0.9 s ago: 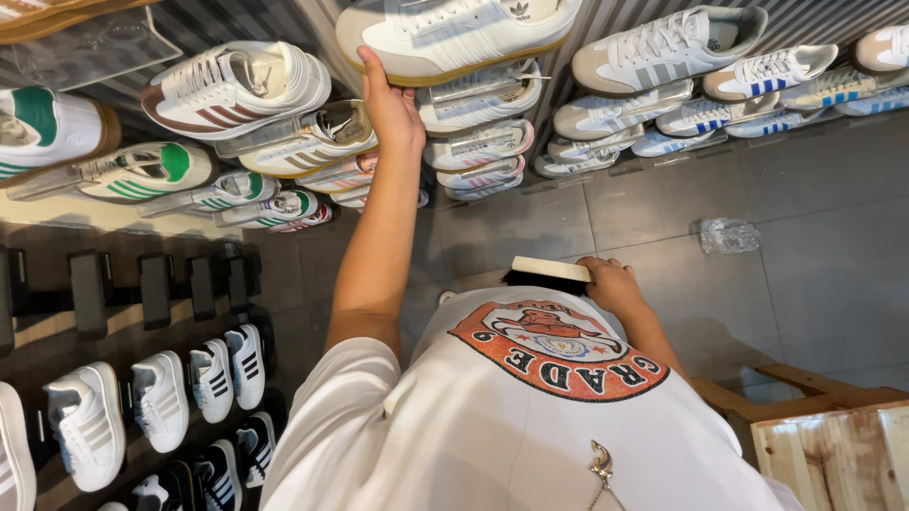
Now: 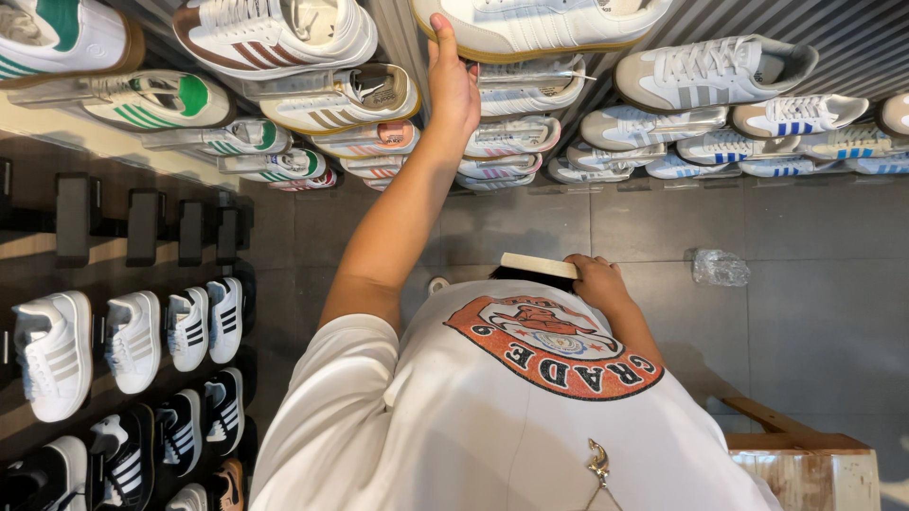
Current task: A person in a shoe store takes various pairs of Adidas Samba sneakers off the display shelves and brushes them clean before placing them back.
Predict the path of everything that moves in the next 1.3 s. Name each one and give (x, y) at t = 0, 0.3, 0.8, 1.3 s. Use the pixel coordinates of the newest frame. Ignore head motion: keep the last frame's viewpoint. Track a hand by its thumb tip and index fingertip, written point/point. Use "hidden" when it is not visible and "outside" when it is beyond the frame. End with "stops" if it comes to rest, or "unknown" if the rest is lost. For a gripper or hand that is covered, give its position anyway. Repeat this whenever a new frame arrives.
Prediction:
white sneaker with beige toe and gum sole: (540, 23) (535, 28) (521, 42) (487, 47)
wooden shoe brush with black bristles: (538, 270) (540, 271) (543, 275) (564, 288)
left hand: (427, 12)/(447, 3) (440, 15)/(444, 7) outside (467, 85)/(425, 109)
right hand: (580, 289)/(562, 268) (583, 293)/(564, 270) (583, 297)/(567, 277) (594, 320)/(588, 298)

